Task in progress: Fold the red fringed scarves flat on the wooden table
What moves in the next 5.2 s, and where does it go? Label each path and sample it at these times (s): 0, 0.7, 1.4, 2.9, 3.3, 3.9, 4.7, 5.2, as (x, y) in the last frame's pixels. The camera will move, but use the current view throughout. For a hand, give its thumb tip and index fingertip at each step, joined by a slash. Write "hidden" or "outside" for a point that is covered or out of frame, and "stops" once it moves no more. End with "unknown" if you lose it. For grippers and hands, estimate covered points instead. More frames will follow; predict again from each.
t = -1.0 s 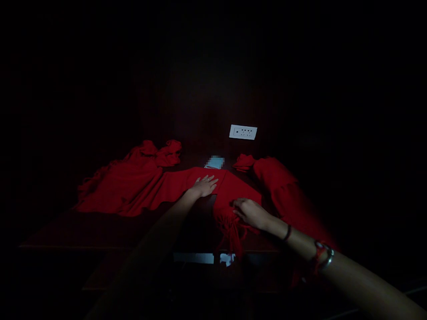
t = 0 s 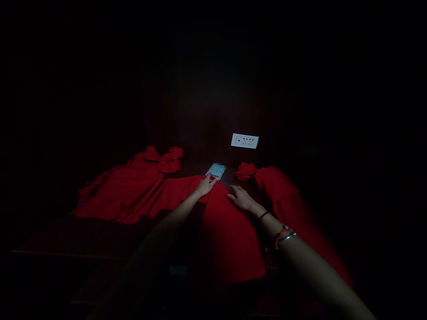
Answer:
left hand: (215, 181)/(214, 175) (219, 179)/(220, 168) (208, 192)/(210, 188) (203, 184)/(201, 186) (213, 189)/(210, 185) (211, 190)/(210, 180) (202, 193)/(198, 185) (208, 200)/(208, 190)
right hand: (228, 195)/(228, 187) (226, 196)/(227, 187) (220, 200)/(217, 202) (224, 192)/(226, 184) (244, 193)/(246, 186) (234, 187)/(231, 179) unknown

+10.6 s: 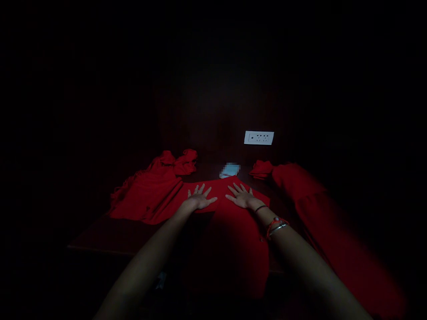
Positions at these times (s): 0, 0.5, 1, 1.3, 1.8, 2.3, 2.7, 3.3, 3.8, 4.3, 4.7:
red fringed scarf: (216, 202) (211, 202) (210, 207) (210, 208) (231, 200) (255, 206) (249, 209) (242, 206) (242, 207) (247, 205) (248, 208)
left hand: (217, 198)/(210, 187) (172, 194)/(172, 189) (196, 195)/(194, 191) (173, 199)/(174, 186) (228, 169)/(226, 151) (233, 196)/(230, 183) (232, 208)/(229, 194) (219, 215)/(218, 191) (218, 221)/(217, 200) (218, 214)/(227, 207) (218, 234)/(220, 219)

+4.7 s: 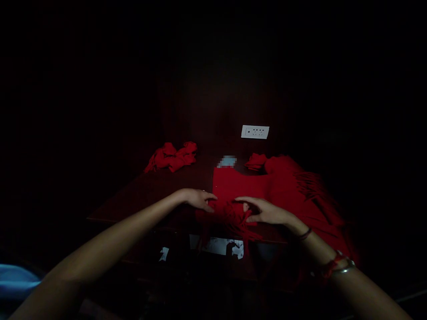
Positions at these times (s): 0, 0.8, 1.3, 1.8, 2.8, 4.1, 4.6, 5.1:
left hand: (213, 212)/(216, 202) (224, 198)/(225, 185) (228, 199)/(229, 180) (223, 184)/(222, 175) (227, 187)/(226, 178) (229, 192)/(230, 181) unknown
right hand: (247, 219)/(235, 202) (242, 198)/(240, 189) (252, 181)/(252, 174) (246, 183)/(245, 183) (243, 185)/(243, 178) (238, 196)/(236, 186) (299, 185)/(295, 178) unknown

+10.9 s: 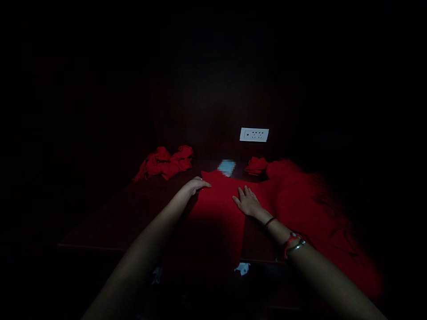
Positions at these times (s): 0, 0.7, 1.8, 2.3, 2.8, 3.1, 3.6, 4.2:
red fringed scarf: (233, 203) (229, 199) (273, 202) (299, 219) (275, 190) (233, 197) (219, 200) (201, 198)
left hand: (211, 186)/(209, 183) (219, 173)/(220, 156) (236, 162)/(238, 162) (280, 201)/(274, 200) unknown

